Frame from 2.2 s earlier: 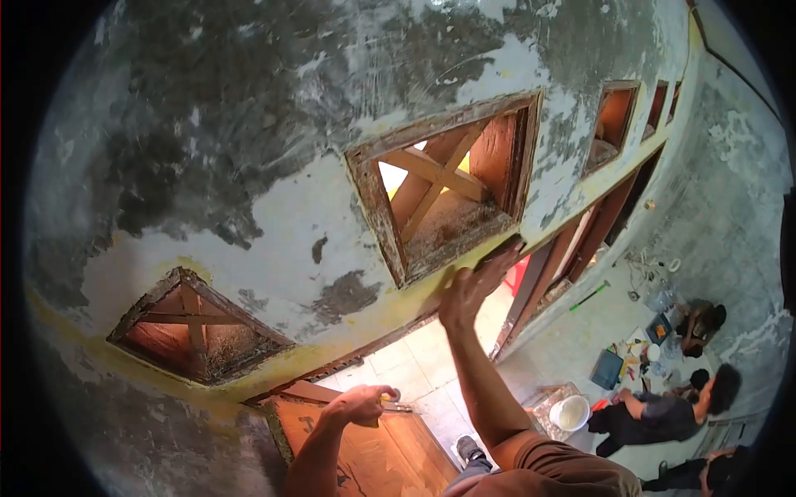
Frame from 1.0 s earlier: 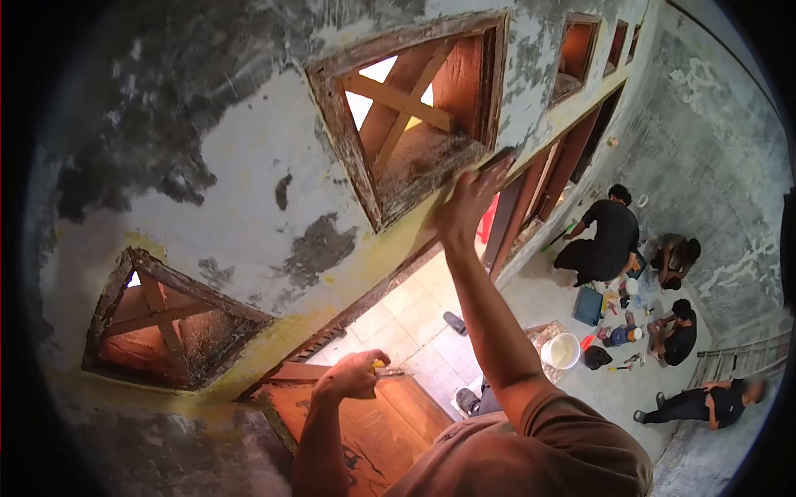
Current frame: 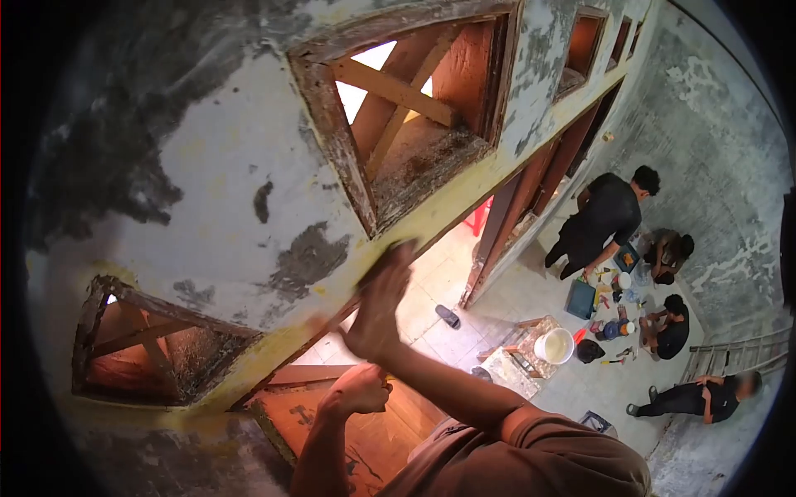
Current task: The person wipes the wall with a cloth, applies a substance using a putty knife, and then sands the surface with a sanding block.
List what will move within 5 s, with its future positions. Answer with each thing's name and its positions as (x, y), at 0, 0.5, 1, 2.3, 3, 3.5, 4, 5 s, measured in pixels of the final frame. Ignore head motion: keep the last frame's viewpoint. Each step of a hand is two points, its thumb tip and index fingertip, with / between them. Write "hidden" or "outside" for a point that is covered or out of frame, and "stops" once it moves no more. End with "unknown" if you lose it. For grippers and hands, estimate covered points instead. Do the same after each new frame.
sanding block: (384, 263) (393, 241) (475, 158) (496, 178) (408, 234) (502, 160) (487, 173) (379, 261)
right hand: (344, 289)/(409, 241) (353, 273)/(430, 213) (394, 209)/(467, 169) (422, 205)/(486, 181) (369, 270)/(432, 216) (430, 188)/(494, 163) (419, 195)/(490, 166) (354, 292)/(408, 224)

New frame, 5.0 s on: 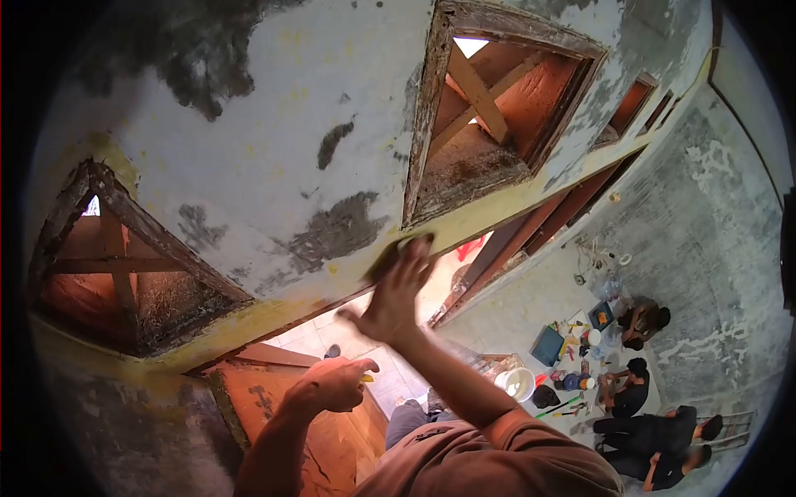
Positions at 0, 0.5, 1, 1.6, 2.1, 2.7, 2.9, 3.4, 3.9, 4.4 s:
sanding block: (396, 256) (480, 200) (522, 205) (437, 238) (531, 194) (510, 202) (458, 224) (517, 202) (533, 202) (462, 236)
right hand: (359, 281)/(435, 226) (405, 236)/(486, 195) (480, 210)/(502, 207) (369, 276)/(457, 222) (472, 209)/(544, 185) (451, 212)/(528, 195) (409, 260)/(470, 198) (464, 215)/(520, 200) (453, 216)/(504, 211) (402, 255)/(472, 231)

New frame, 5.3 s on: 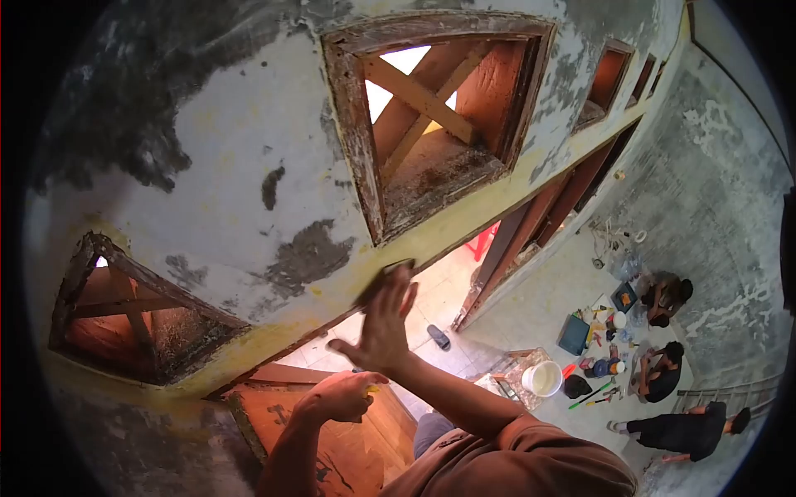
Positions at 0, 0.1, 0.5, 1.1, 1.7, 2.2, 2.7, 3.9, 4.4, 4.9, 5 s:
sanding block: (382, 281) (418, 246) (450, 209) (387, 263) (413, 243) (395, 262) (501, 186) (447, 237) (518, 189) (522, 184) (432, 238)
right hand: (345, 308)/(408, 255) (367, 276)/(441, 227) (373, 258)/(456, 203) (335, 300)/(418, 242) (343, 293)/(428, 232) (357, 288)/(431, 229) (413, 228)/(488, 188) (401, 261)/(466, 222) (432, 218)/(509, 188) (460, 192)/(519, 181) (402, 248)/(475, 210)

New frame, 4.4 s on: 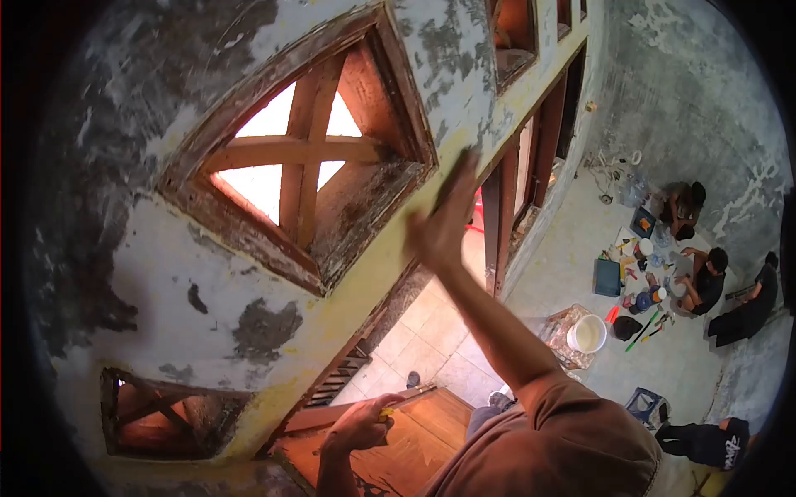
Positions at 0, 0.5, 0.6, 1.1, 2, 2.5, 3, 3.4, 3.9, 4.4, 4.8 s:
sanding block: (455, 179) (460, 171) (383, 264) (369, 280) (429, 210) (440, 199) (346, 324) (313, 312) (341, 315) (317, 294) (339, 315)
left hand: (392, 420)/(400, 401) (392, 418)/(400, 398) (391, 421)/(401, 401) (389, 422)/(399, 403) (388, 419)/(398, 400) (388, 420)/(398, 402) (374, 416)/(382, 400) (376, 420)/(385, 400) (379, 420)/(389, 399) stops
right hand: (379, 243)/(446, 181) (398, 206)/(457, 169) (360, 282)/(414, 221) (351, 300)/(394, 233) (377, 256)/(437, 197) (378, 253)/(436, 209) (327, 375)/(357, 299) (307, 374)/(310, 295) (327, 374)/(336, 297) (304, 368)/(315, 284) (323, 369)/(337, 298)

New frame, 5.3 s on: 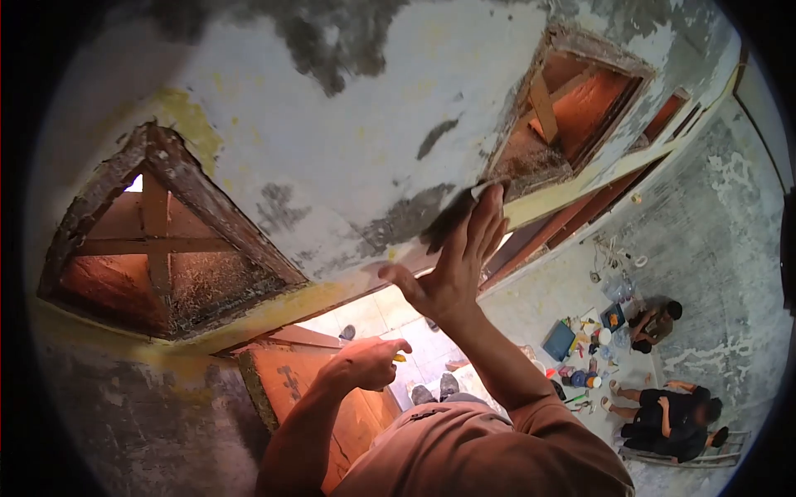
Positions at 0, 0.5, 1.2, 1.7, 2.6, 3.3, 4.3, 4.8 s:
sanding block: (456, 215) (445, 246) (453, 221) (433, 261) (415, 244) (556, 199) (475, 238) (564, 196)
right hand: (379, 278)/(462, 208) (380, 290)/(452, 228) (380, 277)/(462, 207) (371, 302)/(429, 241) (351, 304)/(420, 237) (496, 197)/(552, 200) (419, 245)/(509, 219) (521, 188)/(580, 191)

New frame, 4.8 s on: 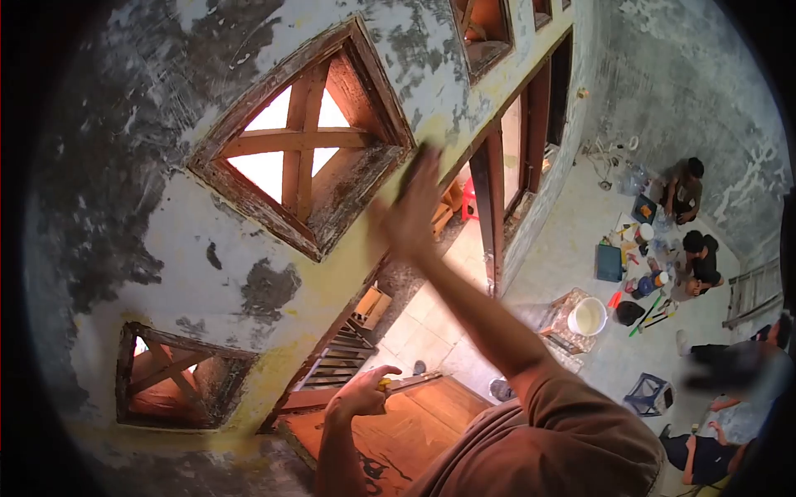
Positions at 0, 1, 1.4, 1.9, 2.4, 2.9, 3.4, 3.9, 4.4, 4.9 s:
sanding block: (418, 170) (391, 199) (418, 165) (382, 224) (383, 244) (440, 289) (455, 298) (433, 304) (445, 332) (496, 321)
yellow cloth: (383, 383) (386, 382) (383, 382) (383, 380) (374, 381) (422, 348) (473, 319) (469, 319) (507, 291) (515, 294)
left hand: (387, 391)/(396, 373) (390, 391)/(399, 372) (388, 392)/(396, 374) (389, 390)/(397, 373) (379, 386)/(386, 370) (429, 330)/(426, 306) (458, 303)/(453, 296) (427, 308)/(423, 303) (439, 325)/(427, 318) (509, 317)/(495, 316)
right hand: (370, 197)/(435, 152) (341, 234)/(411, 173) (344, 216)/(418, 162) (327, 269)/(391, 209) (358, 270)/(385, 227) (455, 283)/(438, 278) (482, 332)/(460, 316) (474, 325)/(467, 306) (498, 268)/(497, 269) (509, 290)/(497, 292)

